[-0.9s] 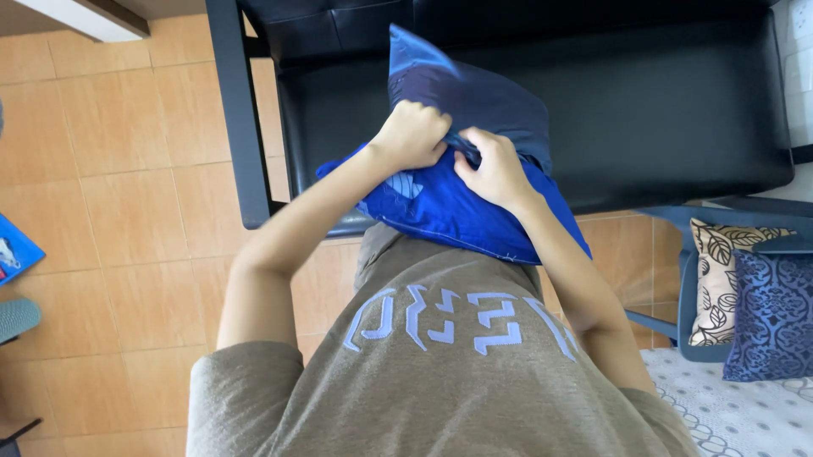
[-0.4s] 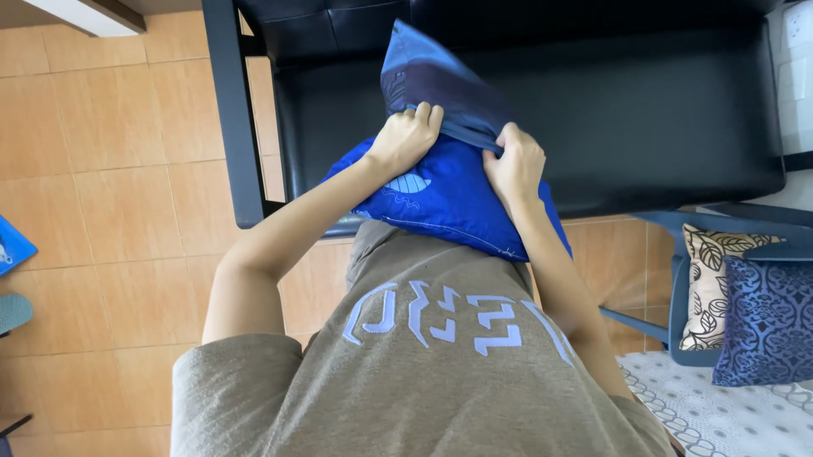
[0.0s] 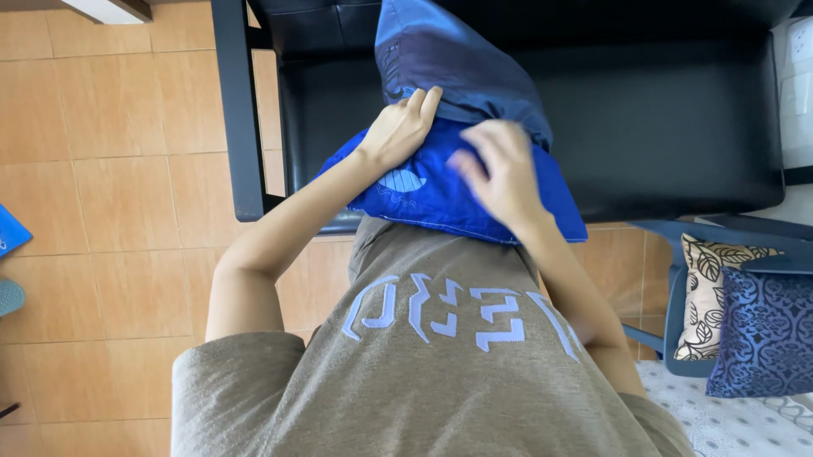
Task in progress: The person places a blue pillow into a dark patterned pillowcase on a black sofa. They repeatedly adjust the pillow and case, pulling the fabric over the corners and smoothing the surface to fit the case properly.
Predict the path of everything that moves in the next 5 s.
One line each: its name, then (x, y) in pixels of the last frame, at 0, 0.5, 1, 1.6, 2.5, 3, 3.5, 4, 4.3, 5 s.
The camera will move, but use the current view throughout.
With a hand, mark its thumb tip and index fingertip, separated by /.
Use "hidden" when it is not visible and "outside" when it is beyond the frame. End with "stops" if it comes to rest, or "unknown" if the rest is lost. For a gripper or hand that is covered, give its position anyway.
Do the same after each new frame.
bright blue pillow: (445, 188) (465, 142) (470, 157) (536, 155) (484, 160) (482, 182) (487, 188) (500, 180) (473, 179) (461, 162)
dark floral patterned pillowcase: (457, 70) (427, 42) (409, 49) (442, 93) (444, 51) (450, 55) (480, 51) (510, 64) (472, 80) (458, 59)
left hand: (423, 116)/(435, 85) (417, 89)/(419, 51) (446, 134)/(443, 129) (464, 83)/(455, 71) (435, 104)/(458, 69) (459, 108)/(483, 79) (521, 123)/(532, 101) (467, 94)/(477, 78) (401, 126)/(394, 99) (440, 105)/(451, 60)
right hand: (452, 166)/(467, 138) (457, 165)/(472, 132) (462, 121)/(466, 122) (579, 143)/(574, 125) (543, 181)/(540, 150) (522, 140)/(530, 125) (533, 122)/(585, 111) (569, 122)/(578, 123) (546, 149)/(563, 143) (460, 167)/(470, 131)

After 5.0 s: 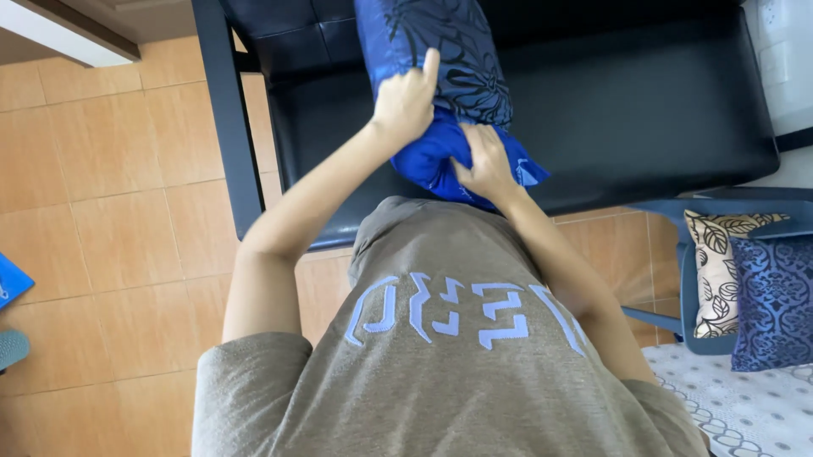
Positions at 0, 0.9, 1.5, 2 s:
bright blue pillow: (451, 155) (476, 131) (499, 92) (419, 121)
dark floral patterned pillowcase: (438, 53) (431, 29) (365, 38) (378, 26)
left hand: (425, 101)/(431, 55) (396, 110)/(371, 90) (446, 16)/(444, 6) (467, 29)/(464, 7)
right hand: (451, 160)/(457, 123) (474, 72)/(486, 65) (550, 81)/(632, 9) (441, 134)/(429, 94)

